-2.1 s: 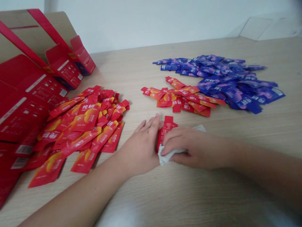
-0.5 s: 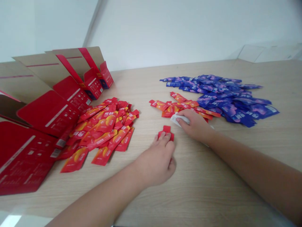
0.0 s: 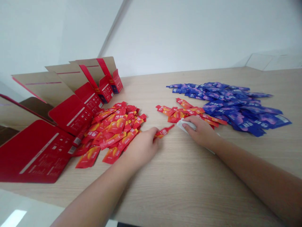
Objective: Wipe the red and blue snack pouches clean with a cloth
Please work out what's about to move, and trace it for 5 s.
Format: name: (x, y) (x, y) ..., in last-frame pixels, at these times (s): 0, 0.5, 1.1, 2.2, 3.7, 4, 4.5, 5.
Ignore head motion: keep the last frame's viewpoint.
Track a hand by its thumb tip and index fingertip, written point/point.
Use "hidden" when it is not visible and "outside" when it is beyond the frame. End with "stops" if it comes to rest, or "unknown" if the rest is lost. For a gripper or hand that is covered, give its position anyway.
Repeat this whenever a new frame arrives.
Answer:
white cloth: (185, 125) (184, 126) (185, 136) (197, 132) (180, 139) (178, 148) (180, 140) (179, 152)
red snack pouch: (163, 132) (108, 112) hidden hidden hidden hidden hidden hidden
red snack pouch: hidden hidden hidden hidden (174, 149) (175, 138) (176, 148) (176, 138)
left hand: (156, 136)/(157, 136) (127, 117)/(124, 109) (202, 120)/(199, 109) (205, 124)/(206, 110) (185, 164)/(175, 136) (185, 163)/(174, 129) (182, 166)/(175, 129) (185, 166)/(177, 129)
right hand: (184, 125)/(182, 122) (183, 125)/(180, 123) (176, 144)/(173, 141) (175, 143)/(171, 139) (180, 143)/(175, 139) (175, 150)/(171, 149) (178, 141)/(173, 140) (176, 153)/(176, 155)

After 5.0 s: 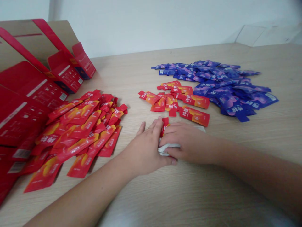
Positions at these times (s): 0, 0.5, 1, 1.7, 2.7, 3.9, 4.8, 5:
white cloth: (168, 148) (169, 132) (173, 129) (169, 129) (167, 143) (170, 126) stops
red snack pouch: (164, 131) (167, 141) (168, 140) (168, 140) (166, 132) (164, 139) (165, 135) (166, 136)
left hand: (176, 163)/(165, 120) (175, 159)/(163, 120) (172, 161)/(165, 119) (168, 155)/(164, 121) (168, 153)/(165, 119) (160, 151)/(166, 125) (157, 141)/(166, 122) (161, 144)/(165, 120)
right hand: (165, 150)/(165, 153) (167, 133)/(161, 131) (170, 134)/(165, 130) (167, 130)/(163, 128) (165, 145)/(163, 146) (167, 129)/(163, 126) stops

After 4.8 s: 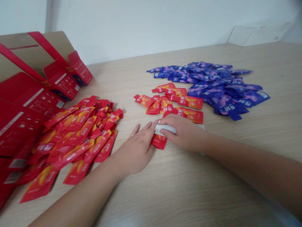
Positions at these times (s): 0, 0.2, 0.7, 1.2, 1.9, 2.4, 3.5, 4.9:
white cloth: (165, 129) (165, 129) (167, 125) (167, 123) (166, 127) (164, 141) (165, 139) (163, 141)
red snack pouch: (160, 138) (161, 139) (161, 135) (161, 132) (165, 138) (163, 133) stops
left hand: (153, 144)/(161, 124) (156, 147)/(160, 123) (153, 144)/(159, 121) (154, 139)/(159, 121) (170, 150)/(160, 117) (169, 154)/(161, 119) (168, 153)/(160, 119) (165, 151)/(160, 120)
right hand: (162, 131)/(159, 129) (163, 131)/(159, 128) (163, 125)/(160, 122) (164, 123)/(163, 120) (164, 129)/(159, 124) (163, 144)/(162, 144) (165, 141)/(159, 136) (163, 139)/(161, 144)

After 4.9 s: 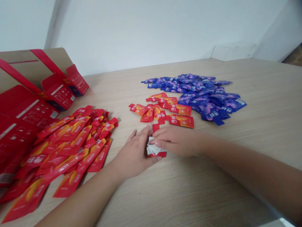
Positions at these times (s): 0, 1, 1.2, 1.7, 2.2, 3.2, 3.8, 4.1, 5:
white cloth: (155, 147) (157, 142) (156, 152) (155, 141) (159, 127) (161, 144) (160, 140) (161, 136) (162, 131)
red snack pouch: (158, 139) (155, 146) (154, 137) (156, 145) (157, 139) (160, 152) (161, 150) (161, 148) (160, 147)
left hand: (159, 158)/(154, 127) (157, 157)/(153, 128) (157, 159)/(152, 127) (159, 153)/(152, 128) (153, 150)/(154, 128) (165, 165)/(158, 130) stops
right hand: (156, 145)/(154, 150) (157, 144)/(149, 140) (157, 156)/(154, 157) (157, 144)/(151, 141) (159, 129)/(156, 125) (161, 148)/(155, 145) (160, 144)/(155, 139) (160, 140)/(158, 136) (159, 134)/(157, 128)

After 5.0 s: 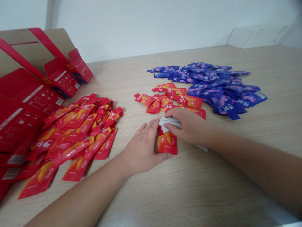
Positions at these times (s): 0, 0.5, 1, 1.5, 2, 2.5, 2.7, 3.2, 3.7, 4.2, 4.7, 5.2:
white cloth: (169, 123) (166, 134) (167, 125) (170, 119) stops
left hand: (171, 157)/(162, 120) (171, 156)/(162, 123) (170, 154)/(161, 118) (172, 156)/(173, 137) (177, 165)/(174, 147) (176, 164)/(171, 148) (177, 165)/(171, 153) (176, 167)/(173, 140) (173, 161)/(167, 134) (170, 156)/(165, 130) (172, 158)/(168, 139) (172, 160)/(170, 137)
right hand: (166, 125)/(164, 119) (163, 138)/(157, 132) (165, 127)/(164, 124) (167, 122)/(166, 116) (169, 118)/(169, 114) stops

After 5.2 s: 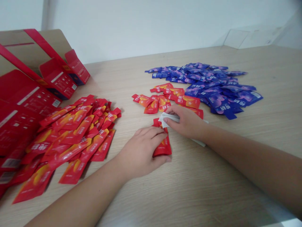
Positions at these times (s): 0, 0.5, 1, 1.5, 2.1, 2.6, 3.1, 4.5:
white cloth: (169, 119) (168, 118) (169, 118) (169, 121) (162, 141) (166, 122) (166, 143) (174, 123)
red snack pouch: (162, 139) (161, 139) (160, 136) (161, 140) (163, 145) (163, 141) (163, 142) (157, 137)
left hand: (170, 160)/(168, 138) (169, 154)/(165, 133) (170, 157)/(174, 153) (165, 149)/(157, 121) (168, 159)/(162, 127) (169, 167)/(158, 122) (169, 165)/(161, 123) (164, 164)/(160, 124)
right hand: (166, 119)/(165, 115) (166, 120)/(165, 115) (166, 119)/(166, 115) (164, 122)/(163, 117) (159, 146)/(156, 142) (163, 123)/(163, 119) (165, 148)/(162, 144) (169, 116)/(171, 113)

